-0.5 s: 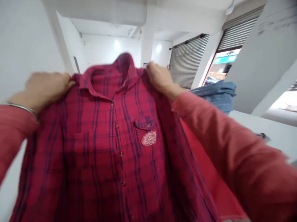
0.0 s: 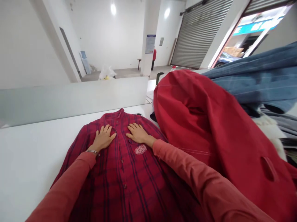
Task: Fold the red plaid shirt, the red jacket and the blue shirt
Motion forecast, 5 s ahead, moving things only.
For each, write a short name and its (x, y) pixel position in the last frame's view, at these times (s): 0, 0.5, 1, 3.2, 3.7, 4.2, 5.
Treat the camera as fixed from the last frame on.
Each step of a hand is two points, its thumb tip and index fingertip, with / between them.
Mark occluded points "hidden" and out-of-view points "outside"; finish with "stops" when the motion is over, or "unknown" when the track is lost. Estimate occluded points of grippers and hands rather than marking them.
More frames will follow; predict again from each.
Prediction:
red plaid shirt: (123, 170) (122, 174) (124, 201) (126, 171) stops
left hand: (114, 133)/(111, 126) (74, 163)/(71, 152) outside/(3, 187) unknown
right hand: (126, 134)/(126, 126) (141, 166)/(136, 150) (150, 172)/(144, 155) unknown

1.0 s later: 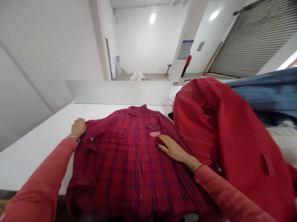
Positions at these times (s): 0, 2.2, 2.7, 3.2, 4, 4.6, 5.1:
red plaid shirt: (137, 160) (141, 144) (141, 144) (141, 144) (141, 144) (141, 144) (138, 155)

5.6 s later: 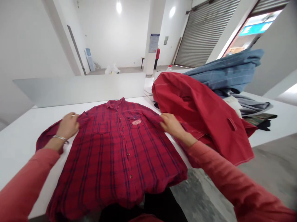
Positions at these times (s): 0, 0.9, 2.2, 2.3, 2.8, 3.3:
red plaid shirt: (122, 151) (123, 150) (123, 144) (122, 145) stops
left hand: (77, 122)/(78, 116) (116, 117)/(116, 120) (134, 169)/(129, 168) (130, 166)/(128, 166) (129, 166)/(130, 168) (120, 185)/(121, 175)
right hand: (161, 123)/(158, 117) (136, 143)/(133, 138) (133, 155)/(128, 153) (132, 155)/(127, 153) (127, 149)/(128, 153) (142, 153)/(142, 150)

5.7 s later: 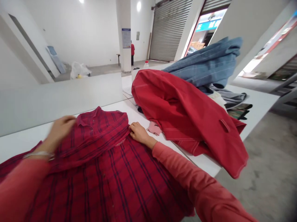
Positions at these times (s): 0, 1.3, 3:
red plaid shirt: (102, 170) (110, 172) (110, 167)
left hand: (74, 121)/(76, 121) (63, 159)/(60, 158) (94, 115)/(92, 119)
right hand: (132, 132)/(129, 129) (124, 136)/(123, 129) (125, 138)/(123, 131)

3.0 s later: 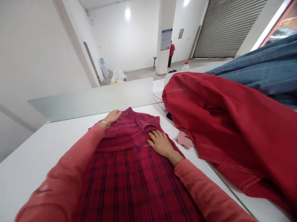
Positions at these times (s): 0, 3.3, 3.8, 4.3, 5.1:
red plaid shirt: (130, 163) hidden (127, 216) (126, 148) (124, 151)

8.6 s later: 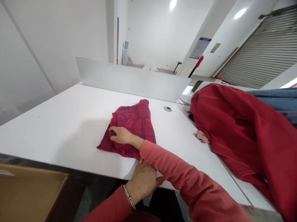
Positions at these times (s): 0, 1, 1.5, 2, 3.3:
red plaid shirt: (132, 128) (136, 127) (134, 132) (134, 135) (132, 136)
left hand: (165, 178)/(159, 160) (115, 139)/(121, 132) (105, 144)/(113, 137) (102, 146)/(112, 138) (100, 145)/(106, 132)
right hand: (111, 136)/(109, 128) (153, 156)/(144, 145) (152, 160)/(144, 147) (131, 111)/(128, 108) (129, 109)/(130, 109)

